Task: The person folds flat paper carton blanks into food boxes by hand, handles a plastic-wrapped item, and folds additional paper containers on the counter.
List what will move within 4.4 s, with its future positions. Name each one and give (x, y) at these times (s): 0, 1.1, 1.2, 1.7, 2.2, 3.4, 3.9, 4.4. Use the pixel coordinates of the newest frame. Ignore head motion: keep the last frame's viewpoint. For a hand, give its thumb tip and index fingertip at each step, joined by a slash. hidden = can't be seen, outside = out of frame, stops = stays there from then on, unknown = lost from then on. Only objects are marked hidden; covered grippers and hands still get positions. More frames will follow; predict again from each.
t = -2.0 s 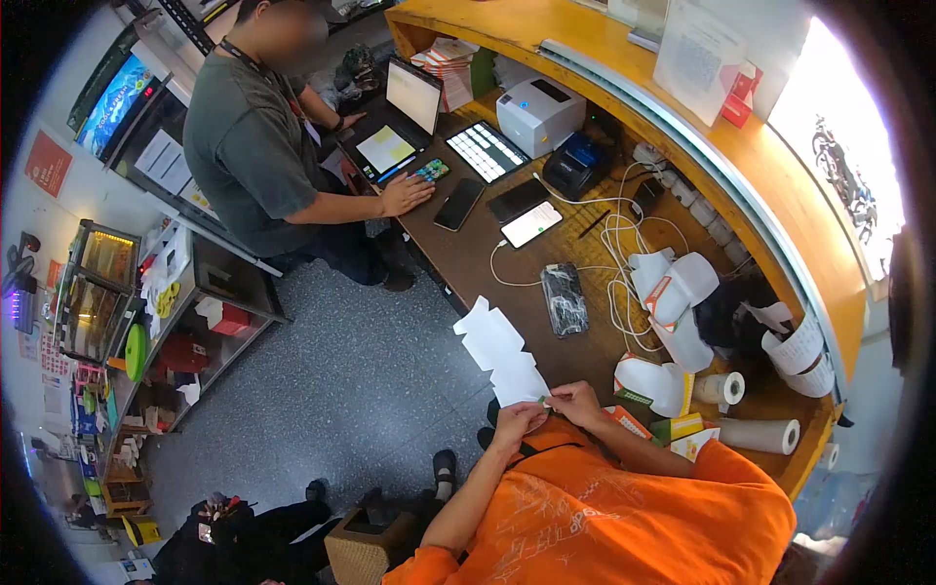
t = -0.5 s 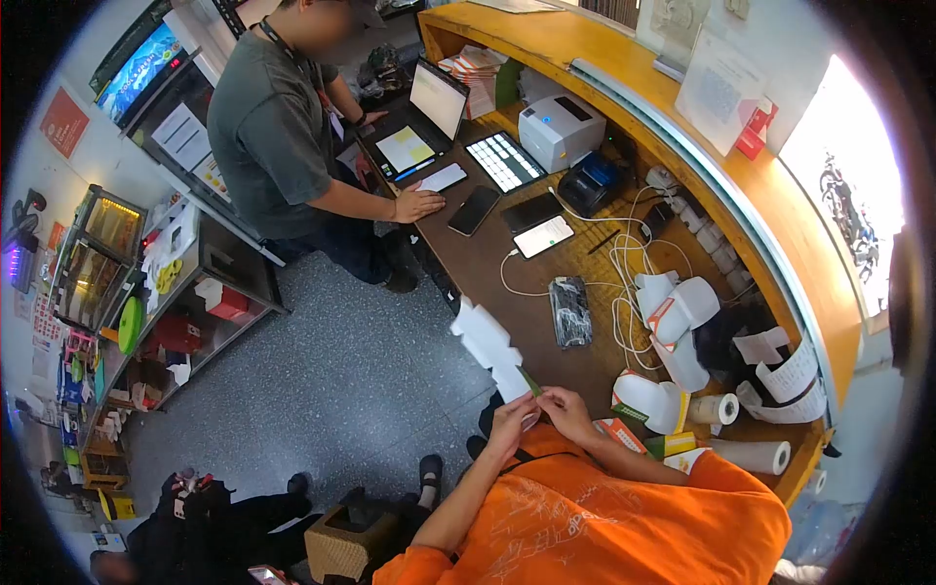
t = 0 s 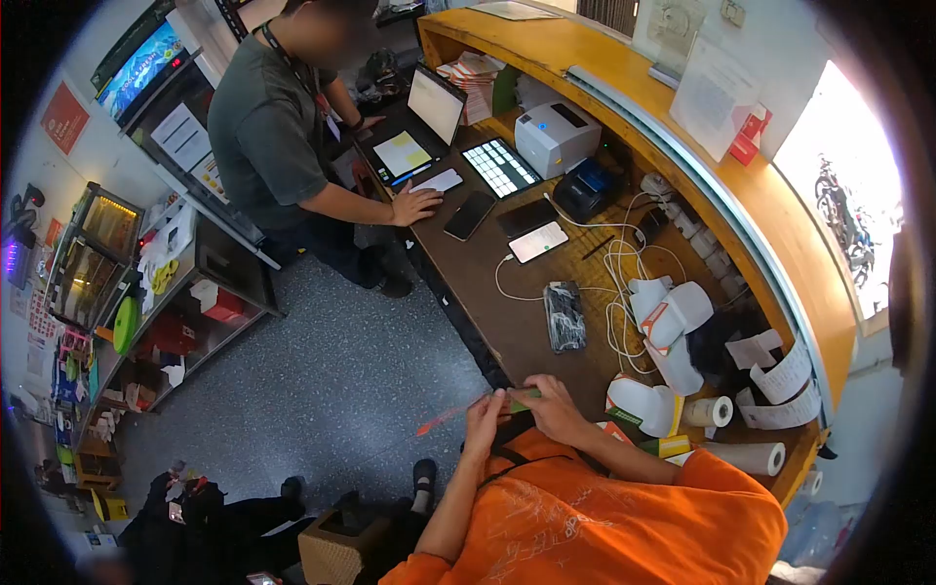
printed paper food box: (483, 408) (468, 418) (470, 417) (465, 402) (497, 362) (486, 429) (478, 395) (485, 367)
left hand: (504, 395)/(510, 396) (489, 400)/(494, 390) (486, 400)/(492, 390) (508, 400)/(508, 394) (515, 412)/(515, 396) (477, 398)/(474, 392) (486, 401)/(486, 394) (491, 404)/(489, 388)
right hand: (535, 402)/(516, 387) (513, 391)/(515, 388) (515, 392)/(517, 390) (514, 395)/(516, 392) (538, 360)/(532, 358) (508, 393)/(509, 388) (498, 396)/(499, 391) (500, 397)/(505, 393)

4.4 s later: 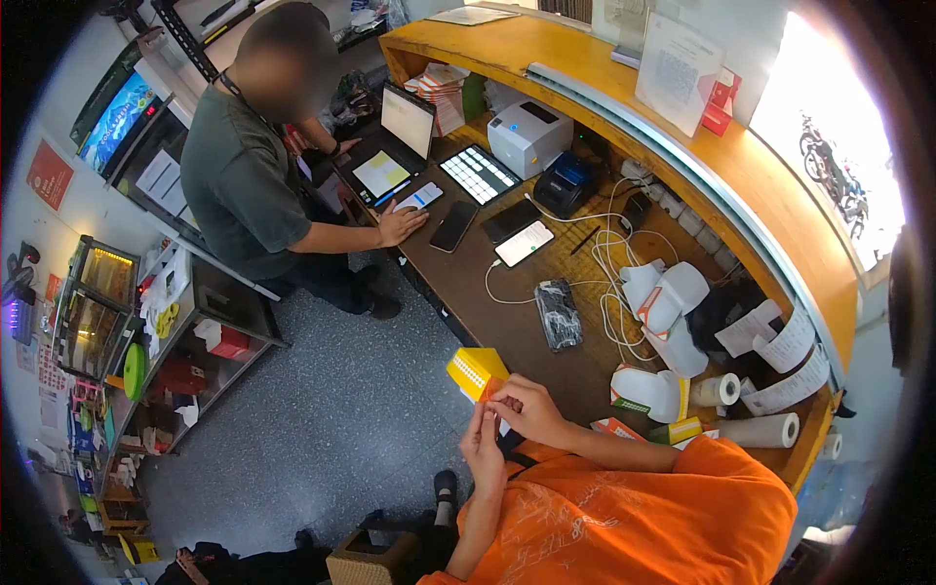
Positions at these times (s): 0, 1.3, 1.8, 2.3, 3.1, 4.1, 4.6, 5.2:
printed paper food box: (478, 377) (490, 393) (488, 387) (479, 403) (497, 433) (529, 357) (534, 355) (501, 395)
left hand: (488, 412)/(486, 397) (515, 415)/(512, 406) (508, 407)/(508, 403) (503, 402)/(506, 402) (509, 412)/(509, 404) (529, 421)/(535, 401) (543, 406)/(539, 396) (541, 412)/(543, 413)
right hand: (496, 405)/(500, 400) (501, 408)/(499, 375) (521, 377)/(521, 367) (517, 400)/(513, 391) (519, 406)/(514, 398) (560, 351)/(560, 321) (561, 374)/(562, 359) (548, 407)/(546, 404)

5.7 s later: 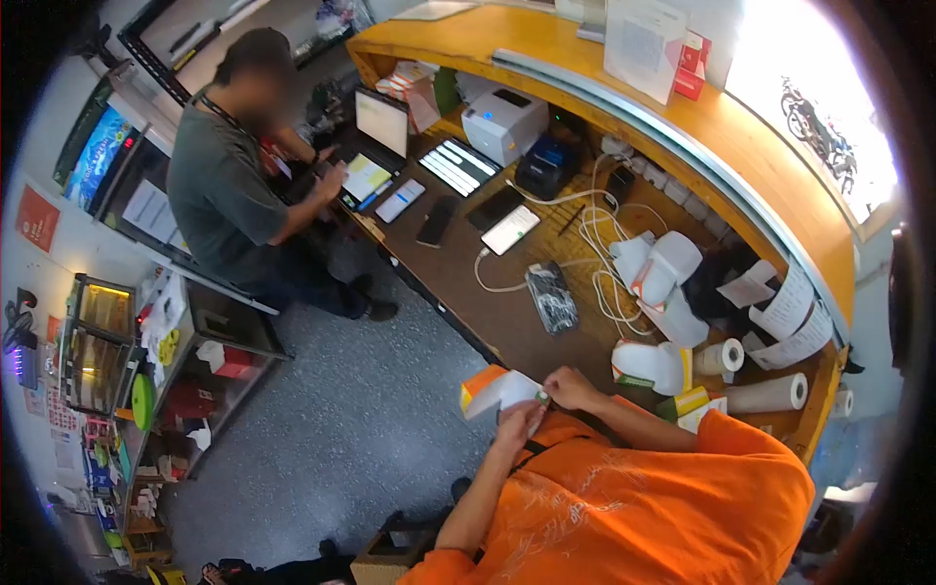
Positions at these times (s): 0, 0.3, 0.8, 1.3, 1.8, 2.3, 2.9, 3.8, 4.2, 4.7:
printed paper food box: (500, 392) (493, 389) (460, 383) (454, 387) (443, 381) (444, 383) (453, 405) (474, 417) (453, 406) (466, 396)
left hand: (536, 402)/(540, 399) (528, 398)/(532, 393) (506, 393)/(507, 384) (506, 397)/(506, 388) (496, 395)/(497, 386) (492, 399)/(491, 387) (479, 399)/(469, 390) (464, 409)/(459, 405) (465, 409)/(462, 403) (483, 407)/(481, 393)
right hand: (548, 387)/(548, 388) (537, 385)/(540, 389) (518, 384)/(515, 381) (515, 392)/(511, 390) (507, 392)/(504, 388) (491, 408)/(495, 384) (496, 397)/(488, 383) (494, 394)/(490, 388) (486, 406)/(486, 401) (490, 397)/(486, 388)

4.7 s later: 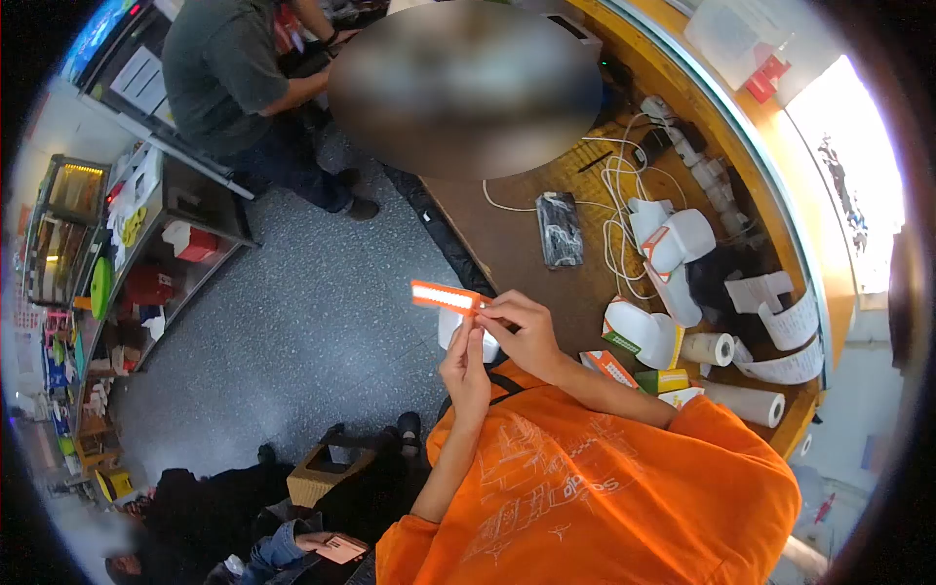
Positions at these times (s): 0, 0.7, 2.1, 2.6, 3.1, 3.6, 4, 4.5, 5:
printed paper food box: (459, 312) (494, 366) (478, 308) (458, 281) (439, 271) (480, 328) (479, 333) (437, 321) (428, 305)
printed paper food box: (642, 333) (642, 333) (641, 281) (512, 293) (490, 305) (488, 322) (484, 330) (441, 317) (432, 293)
printed paper food box: (677, 243) (677, 243) (677, 243) (677, 243) (677, 243) (677, 243) (677, 243) (657, 243) (487, 310)
left hand: (477, 329)/(475, 312) (445, 312)/(453, 297) (451, 303)/(469, 301) (471, 305)/(491, 298) (467, 310)/(463, 298) (464, 322)/(477, 329) (455, 318)/(474, 315) (419, 320)/(438, 307) (432, 323)/(460, 320)
right hand: (488, 319)/(485, 308) (504, 310)/(490, 308) (630, 258)/(629, 247) (532, 262)/(533, 238) (510, 321)/(511, 288) (505, 290)/(501, 292) (564, 275)/(559, 270) (656, 248)/(657, 247) (471, 329)/(473, 319)

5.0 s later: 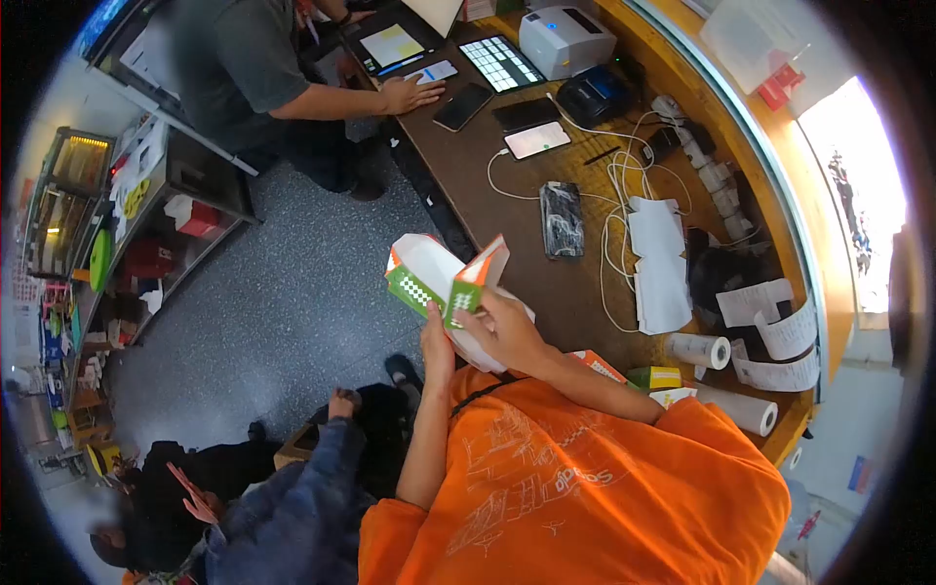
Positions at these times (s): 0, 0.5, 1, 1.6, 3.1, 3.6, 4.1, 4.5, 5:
printed paper food box: (424, 285) (439, 283) (472, 300) (398, 316) (438, 272) (440, 291) (472, 296) (473, 299) (431, 297)
printed paper food box: (483, 292) (480, 302) (478, 296) (403, 311) (443, 258) hidden hidden hidden hidden
printed paper food box: (597, 366) hidden hidden (606, 380) (473, 313) (481, 301) (481, 287) (491, 289) (449, 291)
left hand: (427, 304)/(455, 303) (423, 311)/(440, 293) (447, 310)/(465, 306) (374, 317)/(393, 304) (432, 294)/(464, 285) (430, 310)/(438, 288) (445, 302)/(453, 286) (442, 299)/(450, 299) (402, 301)/(419, 296)
right hand: (466, 311)/(468, 301) (503, 310)/(500, 290) (506, 267)/(493, 271) (603, 374)/(603, 345) (507, 289)/(505, 280) (478, 305)/(498, 252) (512, 264)/(499, 270) (524, 282)/(514, 281) (655, 383)/(651, 363)

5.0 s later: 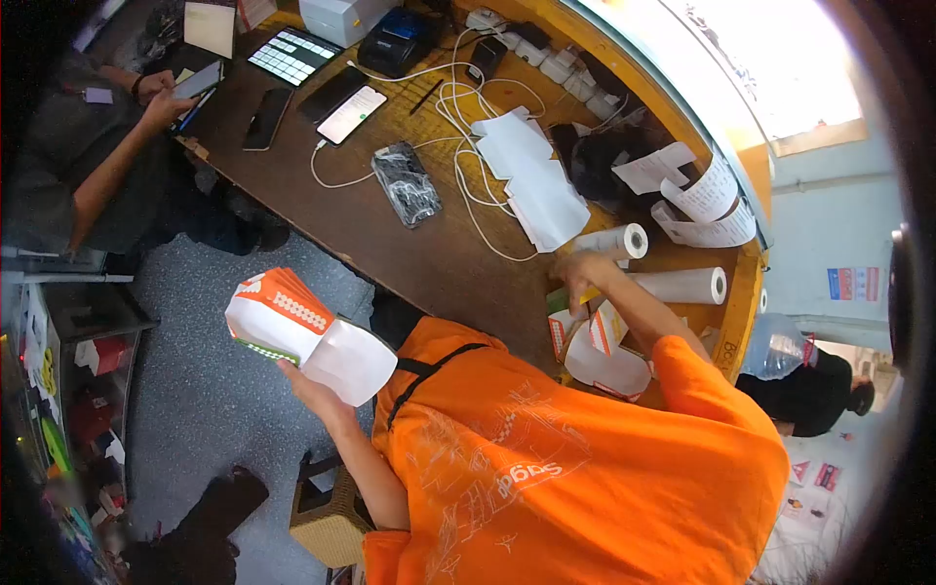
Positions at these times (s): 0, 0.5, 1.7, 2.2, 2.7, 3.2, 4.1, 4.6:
printed paper food box: (307, 339) (298, 343) (339, 348) (344, 345) (278, 390) (420, 276) (536, 212) (556, 224)
printed paper food box: (576, 300) (451, 207) (338, 342) (346, 340) (282, 383) (428, 274) (552, 204) (573, 215)
printed paper food box: (607, 328) (607, 328) (607, 328) (607, 328) (607, 328) (625, 302) (571, 264) (541, 275)
left hand: (280, 361)/(298, 341) (277, 368)/(299, 337) (316, 357)/(326, 334) (320, 355)/(341, 348) (258, 406)/(267, 369) (394, 269)/(401, 261) (527, 224)/(538, 242) (530, 240)/(528, 238)
right hand: (579, 301)/(566, 281) (496, 189)/(485, 173) (341, 295)/(332, 273) (334, 295)/(333, 286) (515, 312)/(521, 289) (620, 327)/(643, 306) (597, 277)/(628, 256) (574, 291)/(591, 266)

